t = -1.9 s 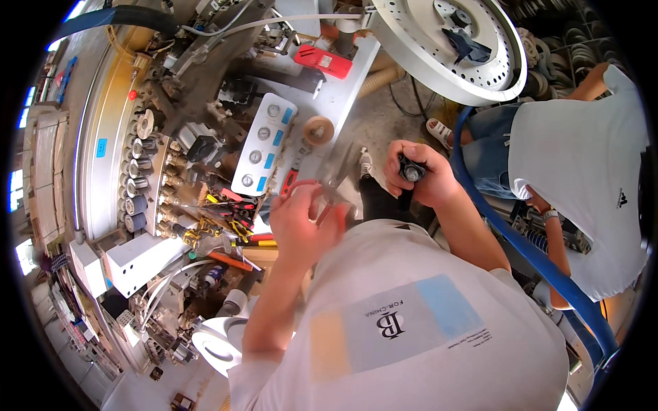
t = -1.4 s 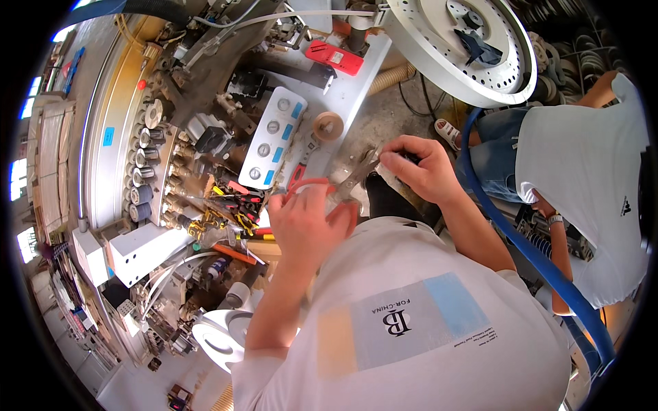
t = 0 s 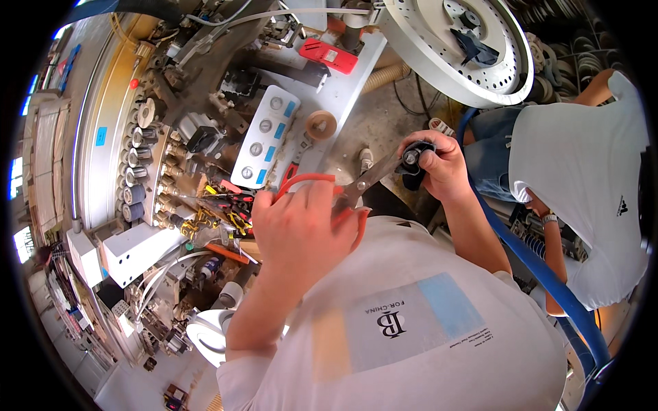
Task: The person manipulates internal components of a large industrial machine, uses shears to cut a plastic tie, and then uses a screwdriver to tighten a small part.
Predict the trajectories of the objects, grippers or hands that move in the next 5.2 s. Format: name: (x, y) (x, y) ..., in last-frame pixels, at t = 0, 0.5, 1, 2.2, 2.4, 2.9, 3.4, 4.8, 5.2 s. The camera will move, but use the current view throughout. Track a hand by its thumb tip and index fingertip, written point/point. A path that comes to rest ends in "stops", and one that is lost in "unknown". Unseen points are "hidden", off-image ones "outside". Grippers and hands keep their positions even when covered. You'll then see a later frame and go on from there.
red-handled scissors: (347, 195) (349, 192) (349, 192) (344, 205) (333, 189) (326, 189) (335, 196) (346, 203) (345, 203)
small metal fitting: (410, 158) (411, 163) (414, 169) (390, 174) (404, 164) (411, 160) (419, 156) (410, 167) (404, 167)
black wrapping strip: (413, 167) (415, 171) (418, 174) (395, 176) (409, 173) (396, 179) (421, 166) (415, 174) (412, 172)
left hand: (355, 210)/(332, 190) (348, 207)/(333, 193) (351, 206)/(334, 190) (352, 214)/(329, 193) (346, 211)/(321, 190) (333, 203)/(311, 187) (345, 217)/(317, 202) (345, 221)/(322, 207) (351, 224)/(326, 211)
right hand: (421, 162)/(407, 141) (424, 158)/(403, 153) (426, 143)/(401, 159) (376, 150)/(385, 173) (395, 133)/(394, 165) (384, 160)/(380, 158) (439, 154)/(421, 137) (425, 170)/(406, 154) (410, 181)/(407, 158)

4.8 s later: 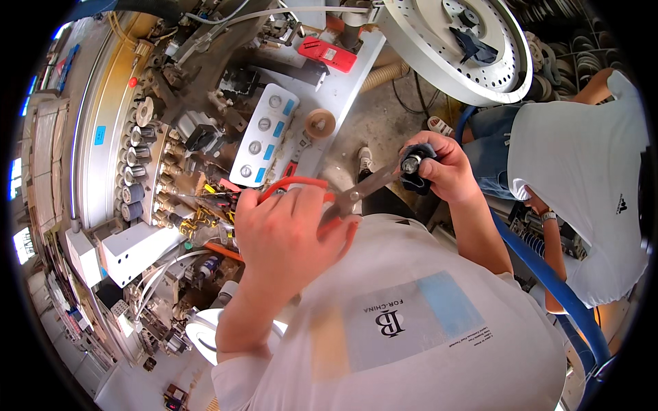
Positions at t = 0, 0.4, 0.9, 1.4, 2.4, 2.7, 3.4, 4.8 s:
red-handled scissors: (345, 200) (345, 200) (338, 194) (340, 202) (340, 173) (338, 165) (354, 184) (385, 193)
small metal fitting: (410, 164) (404, 164) (397, 159) (400, 156) (398, 171) (395, 180) (424, 168) (404, 181)
black wrapping strip: (415, 172) (411, 169) (406, 162) (408, 160) (390, 166) (388, 173) (416, 172) (415, 180)
left hand: (345, 219)/(322, 204) (350, 221)/(326, 208) (348, 215)/(320, 202) (343, 222)/(322, 207) (379, 182)/(358, 167) (370, 175)/(358, 167) (364, 207)/(345, 183) (333, 211)/(346, 191)
right hand: (425, 167)/(406, 151) (410, 178)/(406, 155) (402, 179)/(405, 153) (398, 177)/(409, 150) (399, 189)/(396, 156) (389, 201)/(393, 165) (415, 189)/(417, 156) (405, 199)/(411, 170)

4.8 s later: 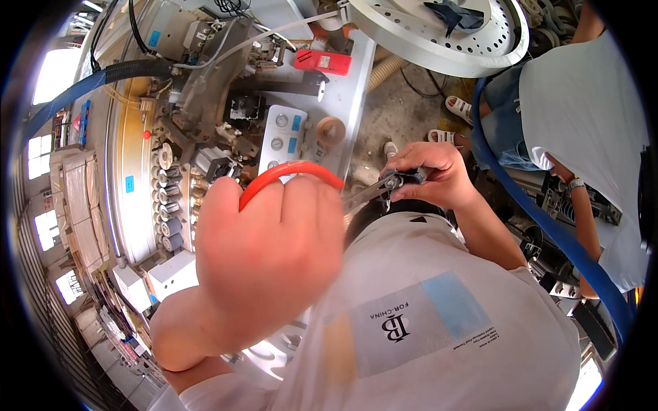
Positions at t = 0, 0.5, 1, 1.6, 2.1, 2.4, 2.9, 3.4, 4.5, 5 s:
red-handled scissors: (344, 204) (332, 199) (327, 198) (329, 203) (307, 203) (302, 208) (308, 211) (266, 185) (316, 152) (319, 155)
small metal fitting: (392, 181) (389, 179) (388, 174) (384, 176) (386, 178) (394, 172) (382, 180) (382, 138) (375, 154) (376, 158)
black wrapping strip: (403, 178) (401, 179) (400, 179) (397, 181) (395, 177) (399, 169) (391, 178) (382, 152) (352, 153) (351, 155)
left hand: (302, 227)/(298, 212) (312, 222)/(289, 195) (315, 226)/(291, 197) (305, 230)/(287, 215) (287, 224)/(265, 192) (279, 232)/(257, 199) (279, 234)/(259, 211) (270, 215)/(236, 182) (342, 149)/(339, 146) (333, 159)/(344, 149)
right hand: (397, 199)/(395, 170) (393, 197)/(397, 167) (393, 191)/(395, 168) (386, 192)/(395, 170) (388, 192)/(389, 164) (391, 195)/(391, 161) (382, 199)/(382, 165) (386, 151)/(373, 130) (385, 148)/(363, 136) (390, 152)/(367, 138)

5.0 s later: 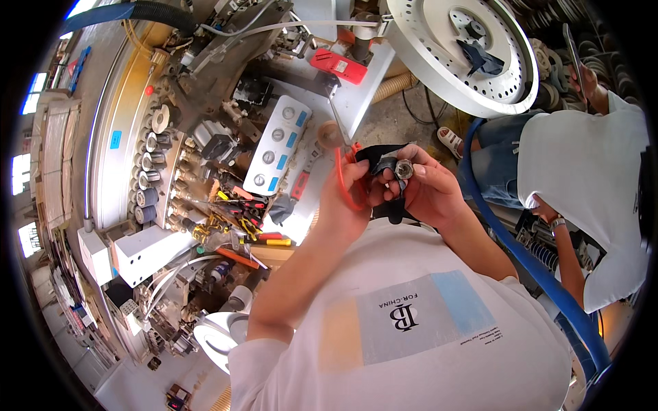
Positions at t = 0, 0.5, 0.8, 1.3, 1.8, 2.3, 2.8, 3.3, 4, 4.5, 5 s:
red-handled scissors: (347, 154) (317, 189) (320, 192) (340, 183) (333, 180) (313, 166) (292, 172) (353, 184) (324, 181) (330, 194) (319, 198)
small metal fitting: (404, 170) (400, 170) (381, 167) (379, 158) (369, 156) (366, 162) (376, 145) (365, 133) (353, 152) (346, 166) (345, 176)
black wrapping strip: (380, 161) (354, 187) (344, 187) (369, 184) (353, 170) (352, 175) (352, 169) (371, 170) (344, 167) (348, 174) (346, 185)
left hand: (362, 162)/(372, 154) (333, 189)/(332, 183) (335, 192)/(336, 183) (359, 187)/(345, 175) (355, 183)/(334, 168) (332, 164)/(328, 163) (329, 175)/(323, 166) (372, 193)/(362, 177) (342, 176)/(335, 167) (349, 191)/(346, 180) (343, 202)/(338, 192)
right hand: (419, 167)/(399, 149) (401, 169)/(395, 167) (390, 169)/(380, 162) (388, 148)/(366, 149) (380, 148)/(356, 150) (378, 156)/(358, 156) (386, 141)/(370, 146) (372, 125)/(358, 131) (368, 153)/(345, 142) (359, 174)/(359, 155) (361, 184)/(357, 172)

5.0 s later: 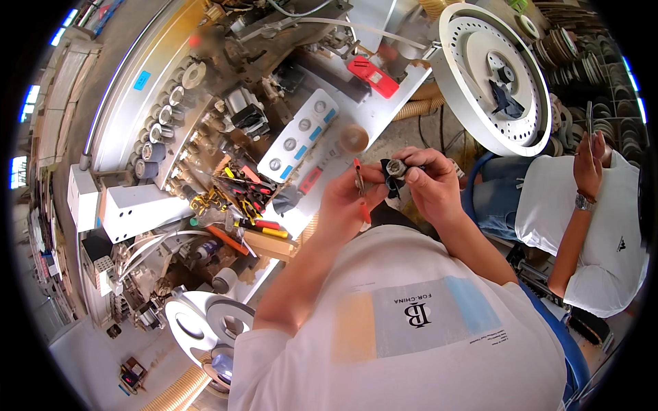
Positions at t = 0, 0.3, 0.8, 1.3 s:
red-handled scissors: (361, 185) (354, 190) (361, 196) (370, 203)
small metal fitting: (395, 167) (388, 179) (400, 196) (409, 206)
black wrapping strip: (392, 177) (391, 184) (397, 196) (409, 201)
left hand: (384, 193)/(380, 183) (390, 194)/(374, 180) (390, 207)/(387, 189) (397, 216)/(393, 200)
right hand: (408, 178)/(407, 166) (400, 203)/(399, 179) (401, 214)/(409, 195) (405, 223)/(409, 174)

